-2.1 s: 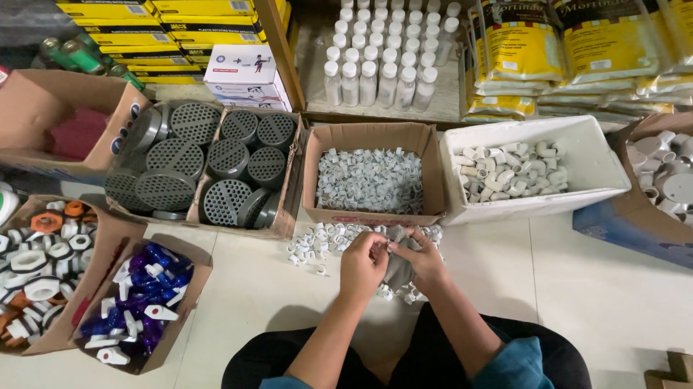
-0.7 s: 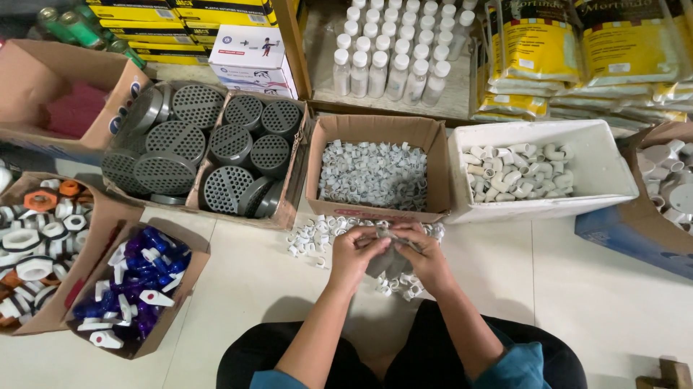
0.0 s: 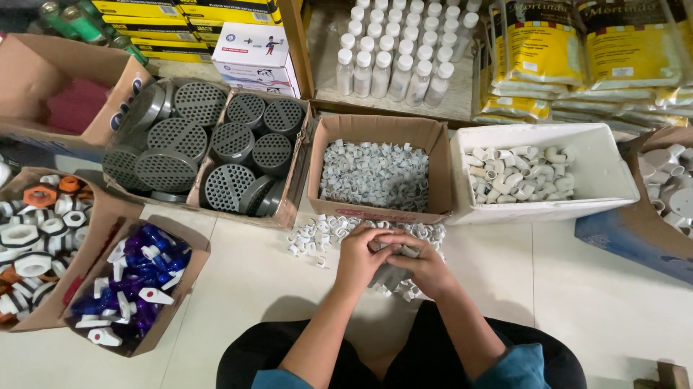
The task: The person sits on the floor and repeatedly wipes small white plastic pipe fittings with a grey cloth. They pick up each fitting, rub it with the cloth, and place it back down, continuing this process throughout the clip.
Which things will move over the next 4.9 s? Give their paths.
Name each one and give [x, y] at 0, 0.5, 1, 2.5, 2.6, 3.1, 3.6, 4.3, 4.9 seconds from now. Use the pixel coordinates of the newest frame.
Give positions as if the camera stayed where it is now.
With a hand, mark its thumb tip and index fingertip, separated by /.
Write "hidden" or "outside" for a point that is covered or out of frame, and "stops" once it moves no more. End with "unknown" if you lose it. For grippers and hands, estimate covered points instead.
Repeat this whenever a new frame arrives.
grey cloth: [392, 270] [400, 267] [402, 253] [407, 261] [402, 263] [401, 276] [398, 257] [399, 259] [403, 202]
small white pipe fitting: [382, 244] [386, 233] [388, 236] [400, 245] [395, 246] [382, 236] [386, 235] [388, 237] hidden
left hand: [399, 247]/[393, 233] [398, 236]/[386, 230] [397, 239]/[389, 238] [400, 243]/[405, 236] [392, 240]/[402, 235] [390, 234]/[392, 227] [391, 243]/[382, 226] [385, 235]/[383, 239] [373, 263]/[365, 244]
right hand: [384, 262]/[380, 242] [396, 245]/[394, 234] [397, 239]/[393, 234] [408, 224]/[415, 221] [401, 223]/[397, 226] [379, 244]/[385, 247] [393, 235]/[392, 231] [392, 237]/[391, 222] [400, 186]/[414, 172]

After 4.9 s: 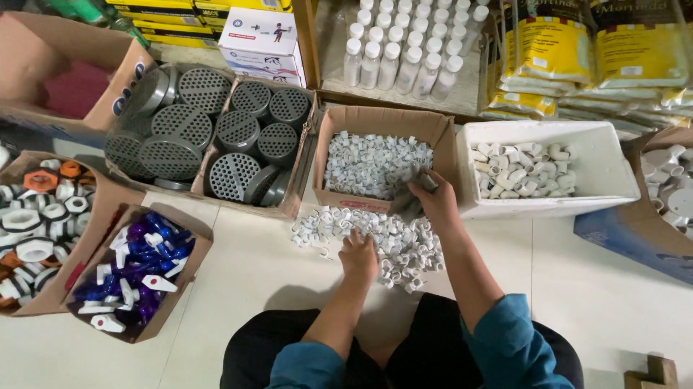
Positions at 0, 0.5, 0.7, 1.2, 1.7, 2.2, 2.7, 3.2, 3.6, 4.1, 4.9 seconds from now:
grey cloth: [409, 199] [410, 186] [417, 198] [393, 283] [397, 263] [399, 273] [428, 273] [404, 261] [410, 261] [413, 266] [415, 258]
small white pipe fitting: hidden hidden hidden [369, 254] [395, 244] [392, 247] [393, 246] [396, 241] [406, 240] [405, 236] [414, 236]
left hand: [375, 258]/[368, 240] [366, 250]/[366, 248] [366, 247]/[365, 248] [374, 267]/[370, 263] [393, 252]/[389, 244] [382, 246]/[383, 250] [386, 246]/[388, 245] [392, 250]/[396, 243] [402, 247]/[401, 234] [398, 241]/[400, 228] [413, 250]/[407, 231]
right hand: [407, 182]/[420, 169] [415, 169]/[423, 161] [417, 181]/[426, 172] [396, 259]/[400, 257] [404, 246]/[401, 238] [397, 251]/[396, 242] [421, 257]/[410, 252] [408, 248]/[402, 248] [420, 239]/[415, 233] [407, 243]/[406, 236] [423, 232]/[427, 230]

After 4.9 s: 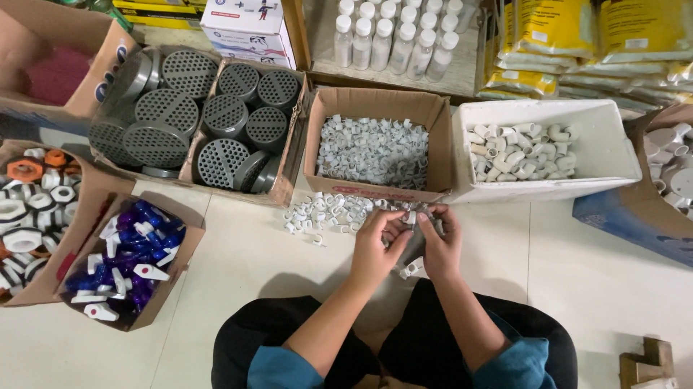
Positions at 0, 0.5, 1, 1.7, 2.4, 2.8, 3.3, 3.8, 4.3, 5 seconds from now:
grey cloth: [412, 240] [408, 240] [410, 245] [412, 241] [410, 251] [407, 252] [415, 246] [408, 230] [407, 246] [399, 255]
small white pipe fitting: hidden hidden hidden hidden hidden hidden hidden hidden [361, 225] [394, 224]
left hand: [409, 231]/[403, 212] [399, 225]/[399, 223] [405, 227]/[400, 224] [402, 224]/[401, 217] [400, 230]/[406, 225] [399, 227]/[403, 218] [381, 222]/[367, 197] [380, 257]/[381, 235] [369, 245]/[369, 233] [385, 226]/[397, 213]
right hand: [419, 213]/[424, 211] [414, 228]/[406, 231] [412, 227]/[408, 224] [420, 216]/[423, 215] [419, 220]/[422, 218] [414, 218]/[414, 211] [406, 207]/[408, 207] [409, 206]/[411, 190] [398, 221]/[398, 210] [392, 228]/[398, 224]

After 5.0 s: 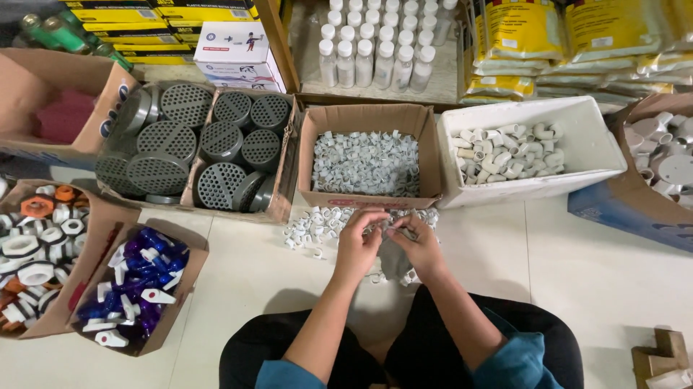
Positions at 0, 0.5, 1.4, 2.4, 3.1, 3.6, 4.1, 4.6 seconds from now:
grey cloth: [394, 255] [411, 254] [395, 250] [398, 241] [403, 249] [381, 273] [391, 274] [395, 271]
left hand: [377, 228]/[388, 214] [394, 241]/[393, 221] [398, 245]/[387, 224] [395, 231]/[388, 219] [391, 232]/[372, 214] [378, 220]/[383, 216] [390, 223]/[390, 223] [386, 221]/[391, 222]
right hand: [386, 229]/[391, 226] [400, 228]/[402, 220] [396, 234]/[394, 228] [405, 225]/[398, 221] [408, 225]/[399, 225] [380, 252]/[375, 251] [392, 236]/[387, 233] [388, 234]/[385, 232]

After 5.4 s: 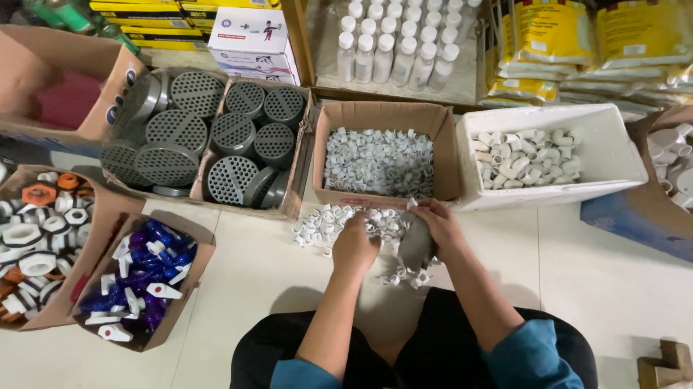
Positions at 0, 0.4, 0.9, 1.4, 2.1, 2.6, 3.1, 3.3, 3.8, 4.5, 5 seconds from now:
grey cloth: [416, 240] [405, 213] [413, 273] [398, 276] [400, 261] [396, 271] [408, 246] [411, 241] [416, 248] [410, 251] [407, 254]
small white pipe fitting: hidden hidden [364, 232] [387, 245] [392, 240] [389, 239] [385, 233] [390, 239] [387, 241] [401, 249] [385, 237]
left hand: [378, 238]/[369, 218] [373, 258]/[362, 244] [367, 242]/[362, 234] [381, 247]/[385, 226] [400, 249]/[387, 239] [400, 245]/[388, 232] [394, 243]/[377, 221] [397, 249]/[385, 236] [397, 249]/[386, 235] [403, 258]/[372, 208] [394, 241]/[387, 226]
right hand: [411, 208]/[413, 205] [405, 176]/[405, 174] [408, 258]/[412, 243] [396, 249]/[394, 239] [401, 248]/[407, 230] [399, 252]/[392, 240] [413, 239]/[405, 232] [413, 240]/[393, 239] [429, 232]/[421, 233] [423, 233]/[404, 233] [421, 234]/[412, 227]

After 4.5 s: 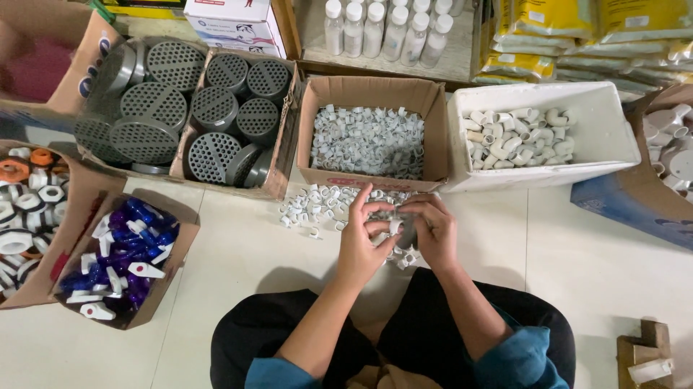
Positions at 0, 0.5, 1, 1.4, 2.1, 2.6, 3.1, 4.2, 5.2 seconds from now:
grey cloth: [405, 229] [402, 233] [398, 243] [407, 245] [407, 254] [403, 243] [389, 187] [389, 243] [409, 220]
small white pipe fitting: [395, 227] [380, 215] [389, 218] [393, 222] [380, 214] [386, 208] hidden hidden hidden
left hand: [397, 236]/[367, 185] [388, 220]/[382, 203] [388, 228]/[388, 209] [395, 221]/[386, 211] [378, 218]/[376, 209] [381, 220]/[381, 208] [368, 236]/[367, 227] [382, 225]/[378, 220] [386, 230]/[371, 215]
right hand: [418, 211]/[399, 211] [416, 213]/[407, 205] [397, 217]/[391, 213] [410, 220]/[402, 222] [401, 217]/[392, 204] [397, 208]/[399, 201] [387, 154]/[386, 147] [390, 228]/[388, 217] [411, 215]/[407, 206]

